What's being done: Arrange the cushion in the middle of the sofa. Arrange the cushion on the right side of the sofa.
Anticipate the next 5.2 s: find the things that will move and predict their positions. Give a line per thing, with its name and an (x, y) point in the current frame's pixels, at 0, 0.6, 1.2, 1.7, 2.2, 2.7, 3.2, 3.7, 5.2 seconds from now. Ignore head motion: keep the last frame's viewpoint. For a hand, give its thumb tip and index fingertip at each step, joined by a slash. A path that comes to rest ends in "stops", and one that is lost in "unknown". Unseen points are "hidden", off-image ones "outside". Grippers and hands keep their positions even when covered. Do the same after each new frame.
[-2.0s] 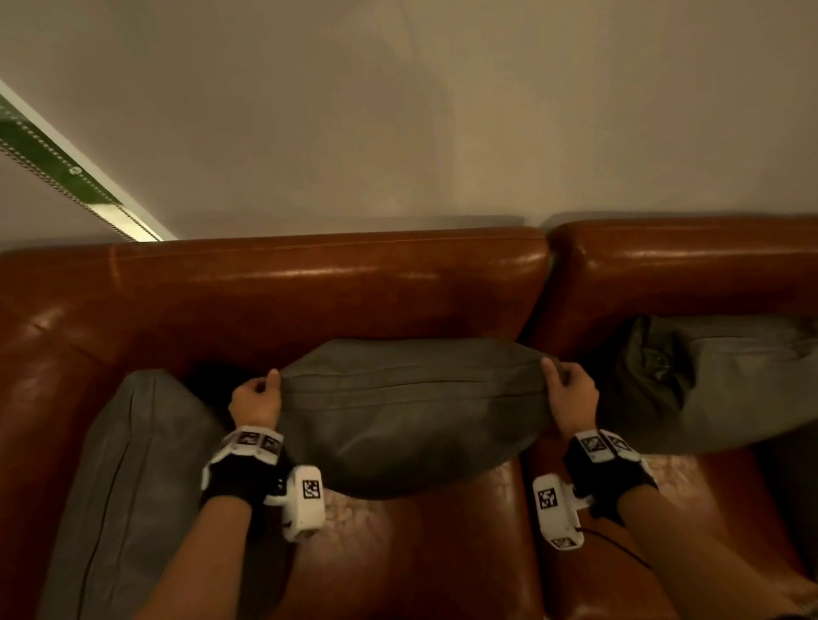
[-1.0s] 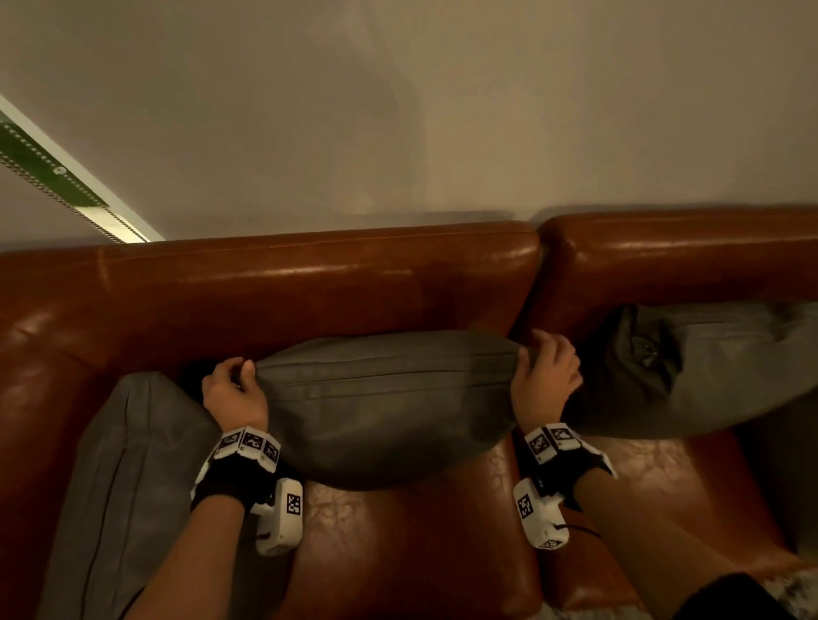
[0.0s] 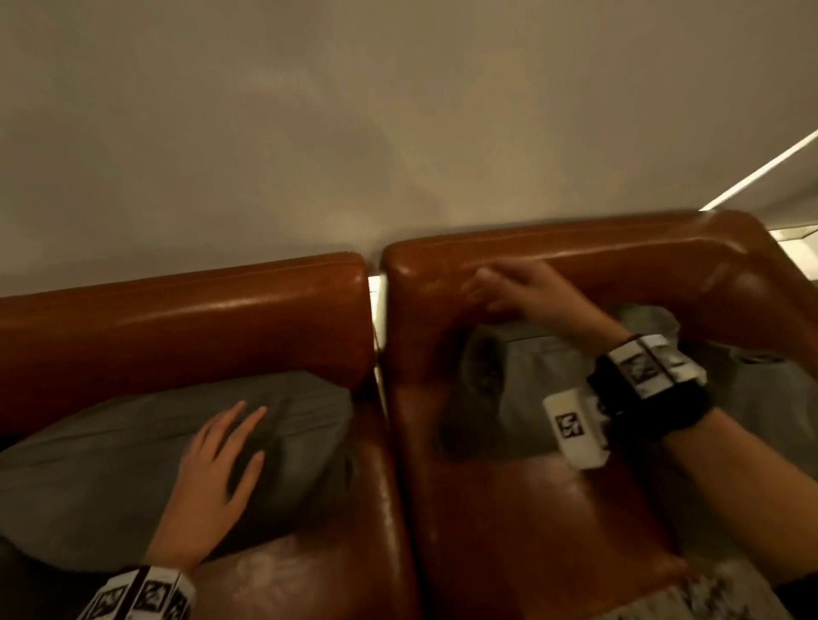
gray zippered cushion: (550, 384) (567, 374) (568, 387) (576, 405) (591, 396) (594, 398) (725, 425) (537, 415) (623, 415)
left hand: (262, 458)/(264, 413) (482, 385)/(467, 386) (505, 401)/(493, 393) (500, 413)/(488, 408) (464, 380)/(459, 374) (441, 373)/(417, 374) (601, 379)/(626, 381) (544, 381)/(553, 392) (638, 392)/(623, 399)
right hand: (480, 275)/(463, 269) (673, 312)/(651, 332) (652, 341)/(645, 346) (659, 363)/(653, 368) (696, 367)/(694, 377) (735, 340)/(736, 374) (666, 391)/(653, 349) (665, 417)/(632, 425) (638, 424)/(620, 338)

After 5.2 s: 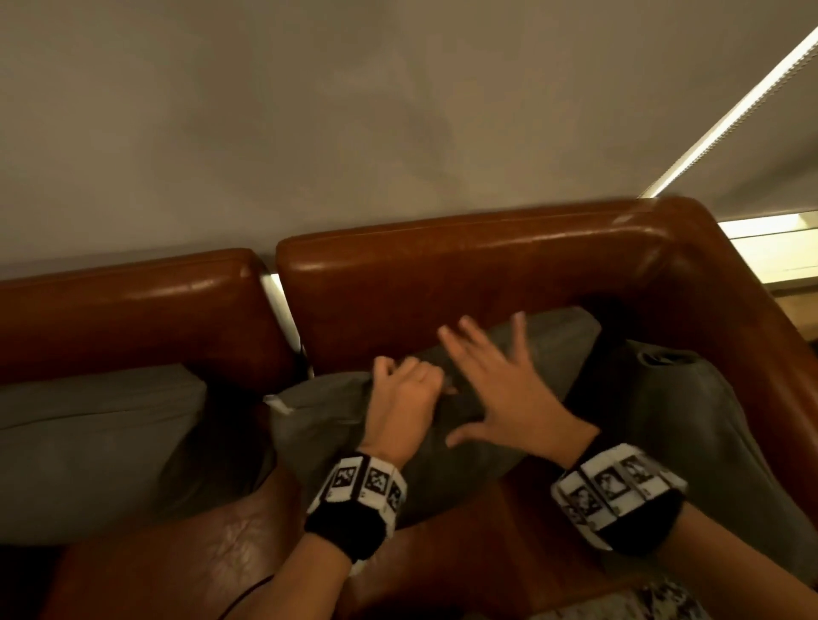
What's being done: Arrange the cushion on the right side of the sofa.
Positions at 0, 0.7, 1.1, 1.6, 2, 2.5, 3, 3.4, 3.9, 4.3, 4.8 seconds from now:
gray zippered cushion: (441, 415) (439, 409) (420, 395) (444, 387) (436, 377) (421, 377) (422, 373) (428, 365) (417, 375) (417, 369) (418, 359)
left hand: (449, 393)/(439, 399) (357, 310)/(369, 311) (270, 427)/(288, 445) (280, 416)/(278, 424) (338, 378)/(310, 376) (299, 363)/(302, 380) (285, 331)/(293, 350) (280, 339)/(292, 362) (293, 335)/(287, 342) (384, 435)/(394, 361) (387, 417)/(395, 347)
right hand: (445, 426)/(447, 336) (413, 376)/(409, 375) (467, 332)/(457, 315) (410, 300)/(407, 294) (373, 416)/(372, 394) (528, 301)/(539, 308) (553, 318)/(551, 328) (568, 312)/(570, 319) (537, 307)/(546, 306) (465, 427)/(450, 360) (455, 399)/(453, 341)

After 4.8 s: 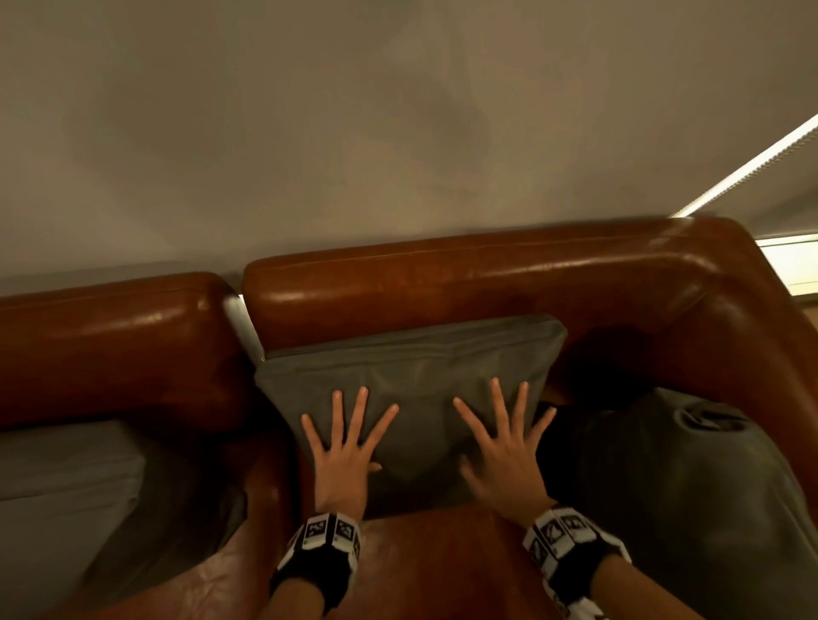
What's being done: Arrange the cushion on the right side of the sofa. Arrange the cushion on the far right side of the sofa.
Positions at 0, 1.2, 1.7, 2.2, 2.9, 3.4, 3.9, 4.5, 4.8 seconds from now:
gray zippered cushion: (414, 409) (409, 425) (407, 429) (407, 427) (401, 429) (375, 409) stops
gray zippered cushion: (697, 499) (697, 499) (697, 499) (697, 499) (697, 499) (697, 499) (697, 499) (717, 528) (704, 528)
left hand: (376, 481)/(388, 401) (246, 410)/(243, 405) (255, 392)/(249, 391) (426, 416)/(425, 388) (288, 423)/(271, 399) unknown
right hand: (458, 465)/(458, 397) (570, 353)/(566, 360) (557, 362)/(559, 368) (554, 369)/(556, 374) (503, 381)/(506, 353) (673, 435)/(680, 409) outside outside outside

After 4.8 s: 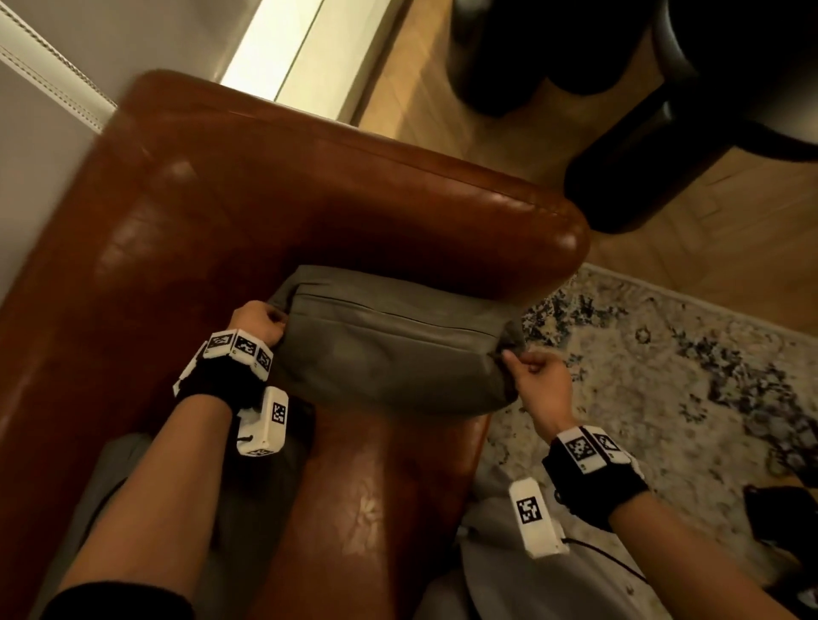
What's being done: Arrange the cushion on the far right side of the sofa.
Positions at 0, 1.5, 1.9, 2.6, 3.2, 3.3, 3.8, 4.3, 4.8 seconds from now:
gray zippered cushion: (394, 340) (340, 322) (323, 303) (347, 298) (361, 347) (360, 351) (332, 293) (346, 325) (360, 343)
left hand: (280, 324)/(280, 322) (171, 254)/(164, 252) (295, 262)/(298, 224) (178, 203)/(201, 204) (378, 400)/(374, 298) (357, 391)/(351, 312) (365, 282)/(383, 233) (222, 274)/(212, 272) (153, 309)/(169, 304)
right hand: (504, 351)/(514, 356) (486, 319)/(488, 320) (285, 248)/(291, 248) (521, 339)/(505, 370) (496, 260)/(459, 277) (491, 278)/(462, 290) (436, 322)/(431, 225) (352, 350)/(368, 274) (312, 315)/(344, 301)

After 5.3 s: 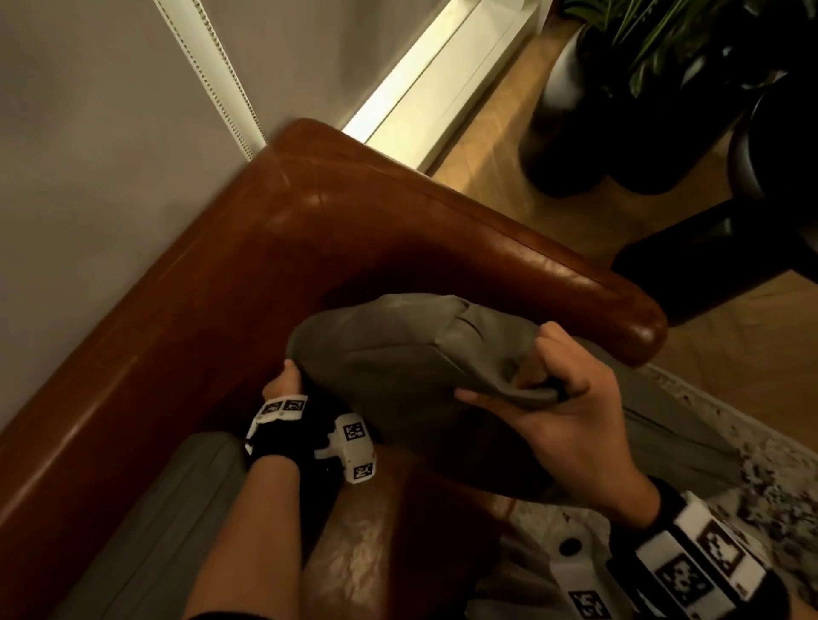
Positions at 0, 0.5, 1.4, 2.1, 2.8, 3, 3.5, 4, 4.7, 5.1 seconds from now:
gray zippered cushion: (473, 390) (443, 361) (444, 385) (451, 369) (449, 366) (452, 364) (434, 363) (439, 361) (449, 351) (444, 376)
left hand: (292, 360)/(294, 377) (321, 259)/(312, 253) (355, 291)/(320, 271) (327, 269)/(324, 279) (336, 262)/(331, 275) (337, 257)/(332, 252) (434, 342)/(441, 314) (385, 298)/(389, 278) (336, 240)/(332, 243) (297, 288)/(301, 292)
right hand: (469, 399)/(527, 403) (372, 339)/(387, 322) (558, 398)/(569, 384) (594, 393)/(592, 407) (616, 385)/(598, 393) (611, 383)/(611, 388) (437, 343)/(458, 327) (474, 349)/(485, 328) (589, 368)/(577, 380) (573, 454)/(573, 431)

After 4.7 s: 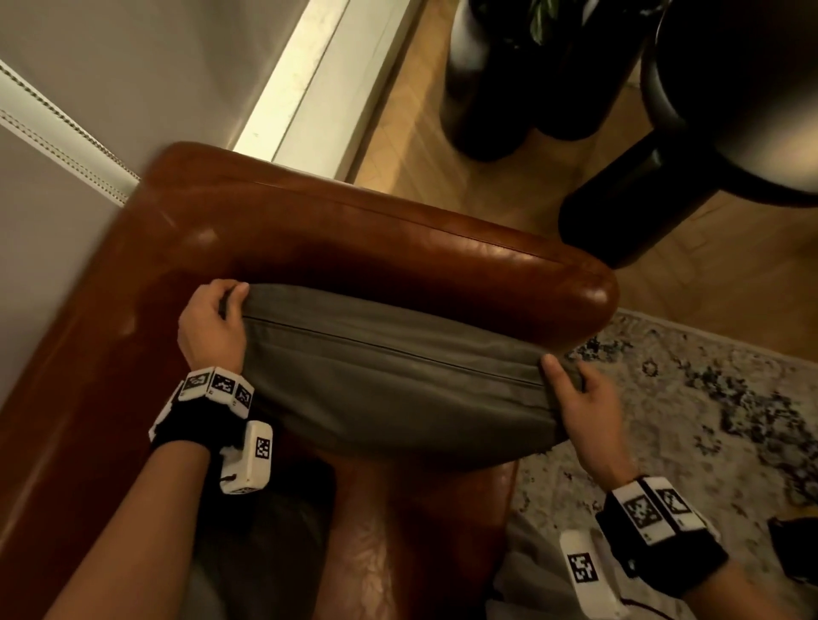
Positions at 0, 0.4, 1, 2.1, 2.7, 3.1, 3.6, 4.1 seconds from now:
gray zippered cushion: (396, 375) (397, 403) (390, 384) (402, 381) (392, 387) stops
left hand: (238, 281)/(237, 283) (204, 347)/(218, 346) (232, 336)/(223, 323) (258, 294)/(248, 289) (241, 340)/(229, 308) (243, 326)/(226, 327) (248, 324)/(232, 322) (242, 334)/(226, 334)
right hand: (547, 355)/(540, 369) (550, 454)/(547, 424) (530, 412)/(539, 396) (540, 354)/(544, 368) (542, 363)/(552, 365) (438, 397)/(452, 357) (407, 360)/(427, 313) (426, 378)/(450, 338)

